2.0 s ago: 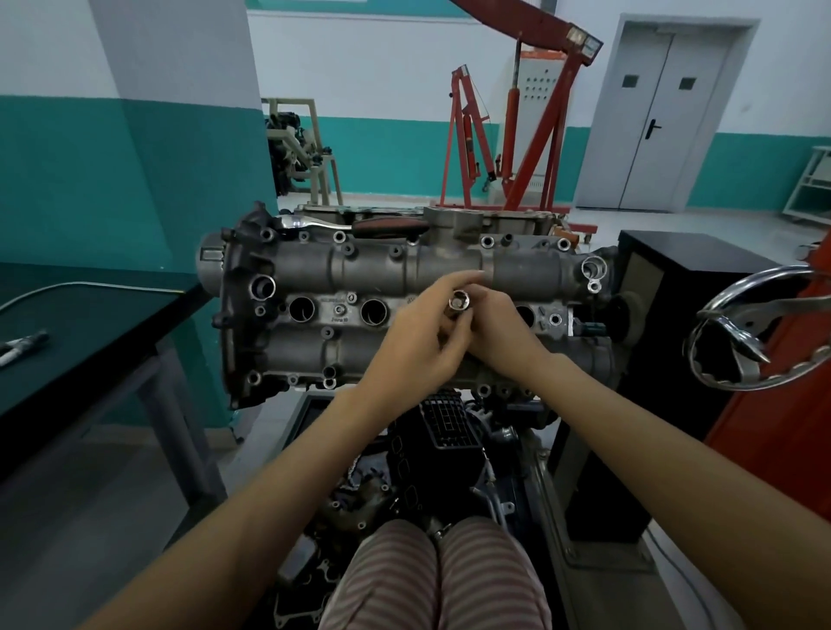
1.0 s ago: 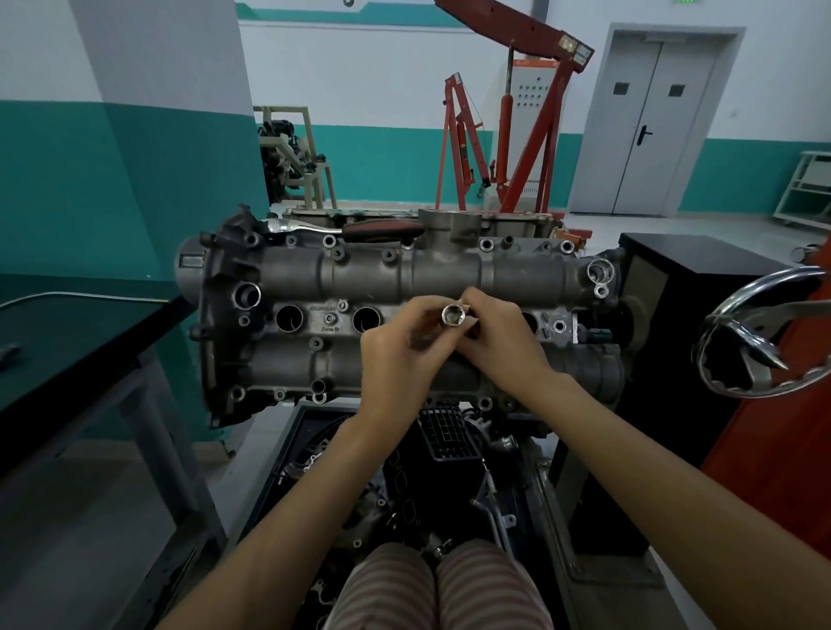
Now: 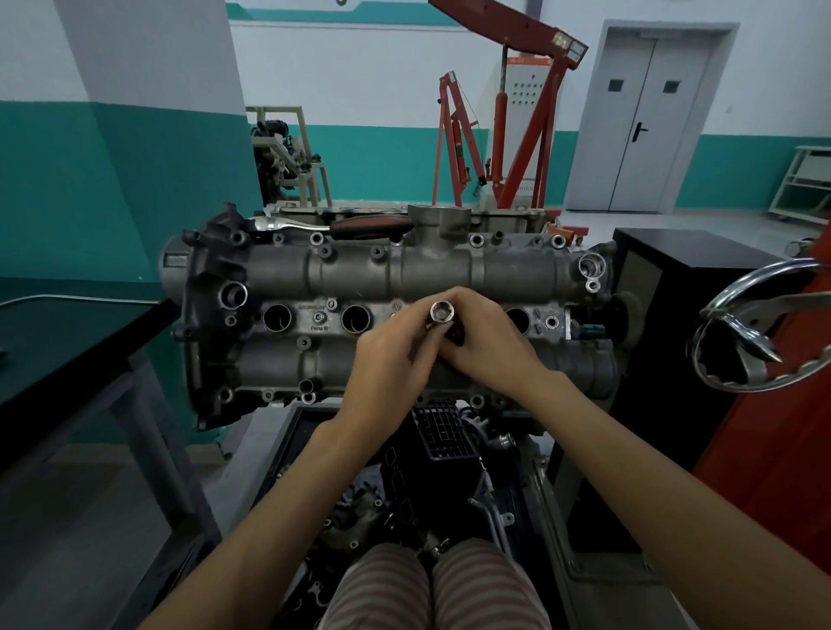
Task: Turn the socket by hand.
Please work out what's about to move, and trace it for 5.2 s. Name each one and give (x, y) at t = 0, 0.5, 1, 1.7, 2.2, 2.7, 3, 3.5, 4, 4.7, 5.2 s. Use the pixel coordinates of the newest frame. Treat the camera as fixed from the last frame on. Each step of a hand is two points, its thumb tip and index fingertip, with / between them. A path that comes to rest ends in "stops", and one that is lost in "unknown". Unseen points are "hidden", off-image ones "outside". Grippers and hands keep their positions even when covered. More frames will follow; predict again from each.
left hand: (442, 320)/(450, 289) (442, 322)/(453, 279) (445, 321)/(455, 287) (448, 321)/(447, 305) (446, 318)/(448, 303) (447, 311)/(444, 295) (473, 307)/(431, 307) (455, 298)/(424, 304) (466, 302)/(416, 328) (451, 300)/(424, 325) (445, 315)/(420, 321)
right hand: (422, 330)/(422, 307) (426, 324)/(428, 306) (429, 325)/(424, 306) (423, 333)/(421, 312) (424, 326)/(428, 307) (430, 324)/(435, 313) (422, 326)/(434, 308) (431, 325)/(446, 317) (424, 323)/(445, 326) (416, 325)/(445, 326) (433, 325)/(453, 332)

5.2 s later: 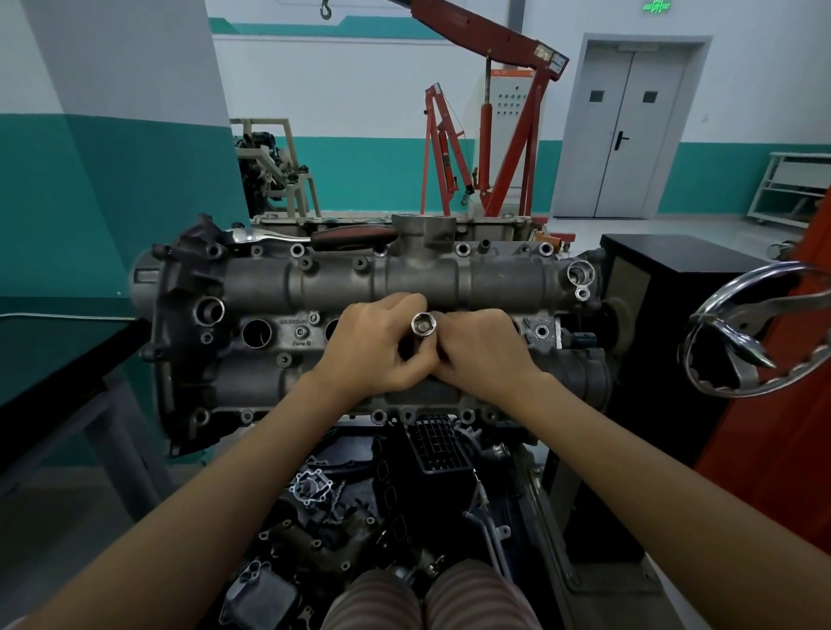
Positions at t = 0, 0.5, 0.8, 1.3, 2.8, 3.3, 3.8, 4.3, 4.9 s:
right hand: (419, 338)/(441, 344) (424, 334)/(445, 345) (414, 336)/(427, 325) (416, 336)/(430, 329) (408, 338)/(424, 333) (406, 338)/(431, 324) (406, 339)/(431, 325) stops

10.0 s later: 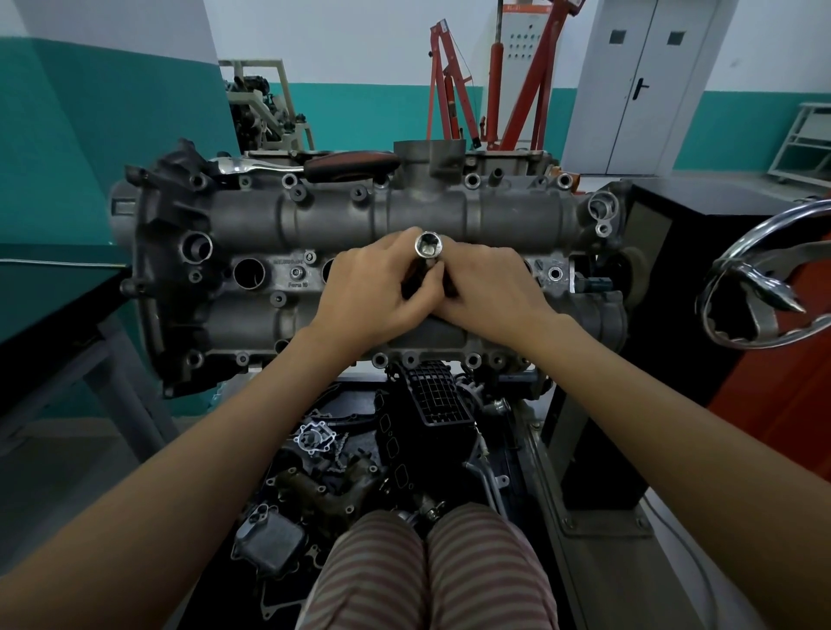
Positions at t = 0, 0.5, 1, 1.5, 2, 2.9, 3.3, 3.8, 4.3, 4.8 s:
right hand: (415, 275)/(425, 253) (416, 277)/(426, 264) (415, 272)/(439, 279) (411, 279)/(435, 281) (420, 276)/(424, 252) (409, 279)/(429, 272) (411, 277)/(425, 259) (416, 274)/(429, 255) (416, 277)/(427, 258) (414, 279)/(438, 268)

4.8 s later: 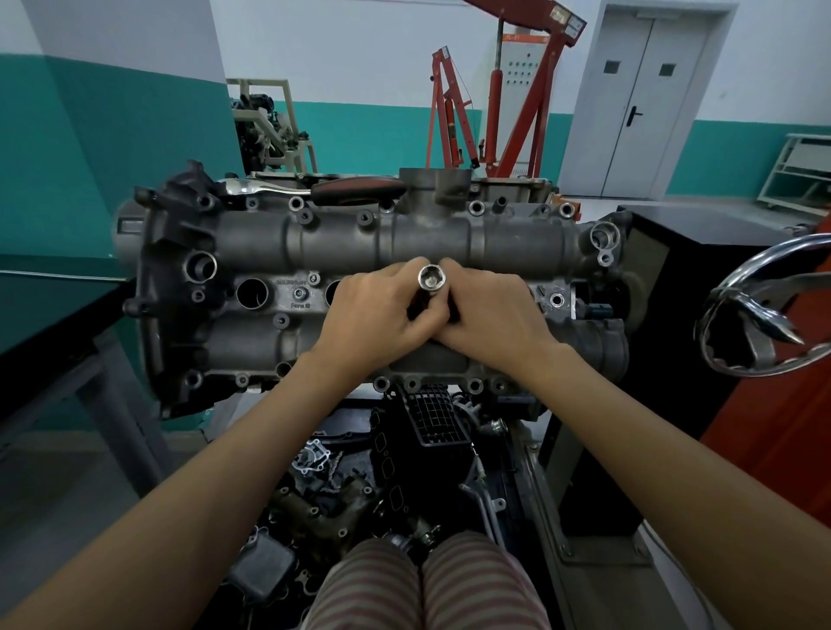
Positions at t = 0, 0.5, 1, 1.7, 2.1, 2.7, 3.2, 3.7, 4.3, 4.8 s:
right hand: (417, 303)/(441, 292) (416, 302)/(435, 287) (416, 301)/(427, 283) (418, 296)/(443, 308) (412, 303)/(429, 288) (414, 298)/(430, 297) (420, 299)/(443, 308) (423, 300)/(445, 304) (421, 301)/(438, 277) (417, 301)/(435, 277)

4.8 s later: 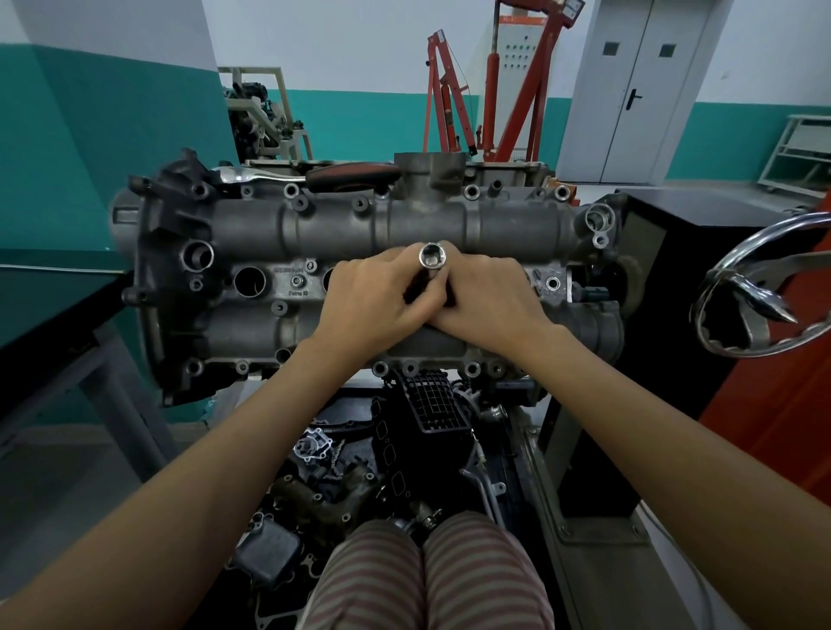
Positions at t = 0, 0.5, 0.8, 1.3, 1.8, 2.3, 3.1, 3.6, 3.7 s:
left hand: (440, 266)/(420, 281) (438, 264)/(408, 294) (441, 267)/(413, 281) (442, 263)/(419, 275) (441, 267)/(419, 281) stops

